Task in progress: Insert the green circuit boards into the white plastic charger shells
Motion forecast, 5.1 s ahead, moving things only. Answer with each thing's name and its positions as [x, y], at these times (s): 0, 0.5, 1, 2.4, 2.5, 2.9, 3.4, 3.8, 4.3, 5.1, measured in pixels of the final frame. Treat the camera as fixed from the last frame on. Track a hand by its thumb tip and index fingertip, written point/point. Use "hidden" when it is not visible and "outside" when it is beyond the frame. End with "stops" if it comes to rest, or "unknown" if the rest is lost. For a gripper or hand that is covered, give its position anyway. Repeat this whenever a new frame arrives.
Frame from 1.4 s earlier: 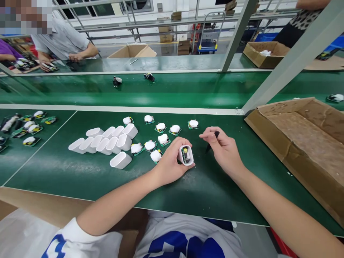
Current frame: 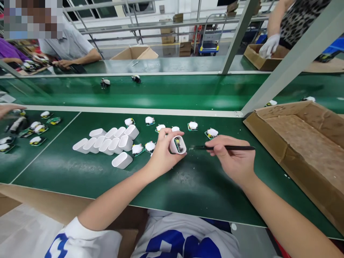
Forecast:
white charger shell with circuit board inside: [178, 145] [179, 92] [142, 100] stops
white plastic charger shell: [122, 161] [122, 161] [122, 161] [175, 136] [173, 138] [187, 157] [185, 161] [185, 162] [187, 158] [185, 154]
green circuit board with white top: [212, 133] [212, 133] [214, 132] [206, 140] [205, 140] [199, 153] [191, 161] [190, 163] [188, 158] [187, 153]
black tweezers: [225, 148] [221, 139] [220, 134] [224, 136] [222, 137] [222, 150] [211, 158] [209, 159] [208, 154] [220, 163]
left hand: [183, 152]/[184, 135] [187, 96]/[180, 90] [137, 111]/[136, 96] [178, 128]/[178, 130] [182, 138]/[174, 132] [198, 169]/[194, 153] [200, 168]/[200, 156] [200, 168]/[199, 154] [194, 160]/[196, 150] [182, 155]/[191, 148]
right hand: [212, 142]/[206, 147] [223, 123]/[217, 123] [211, 134]/[213, 131] [211, 134]/[216, 134] [208, 133]/[213, 136] [198, 161]/[221, 151] [188, 169]/[207, 166] [186, 172]/[207, 167] [184, 170]/[203, 158] [213, 150]/[207, 145]

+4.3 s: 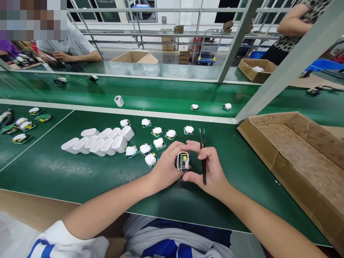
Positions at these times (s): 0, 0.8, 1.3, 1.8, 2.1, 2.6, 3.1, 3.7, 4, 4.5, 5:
white plastic charger shell: [182, 161] [180, 157] [181, 158] [180, 156] [180, 158] [180, 157] [181, 158] [180, 157] [182, 152] stops
green circuit board with white top: [183, 161] [182, 156] [183, 158] [182, 156] [183, 158] [182, 157] [182, 158] [181, 157] [183, 151] stops
black tweezers: [204, 157] [216, 166] [212, 167] [219, 166] [216, 165] [219, 164] [216, 165] [207, 170] [234, 168] hidden hidden
left hand: [190, 163]/[192, 153] [178, 157]/[187, 151] [174, 158]/[187, 152] [174, 157]/[186, 151] [174, 157]/[187, 152] [175, 157]/[186, 151] [174, 157]/[186, 152] [183, 160]/[186, 153] [190, 162]/[185, 148] [184, 156]/[184, 148] [185, 156]/[185, 150]
right hand: [180, 173]/[198, 162] [208, 153]/[203, 148] [206, 153]/[202, 153] [213, 151]/[212, 154] [210, 151]/[208, 152] [214, 151]/[213, 154] [210, 152]/[207, 155] [203, 158]/[198, 162] [225, 154]/[211, 162] [198, 151]/[190, 149] [200, 152]/[189, 150]

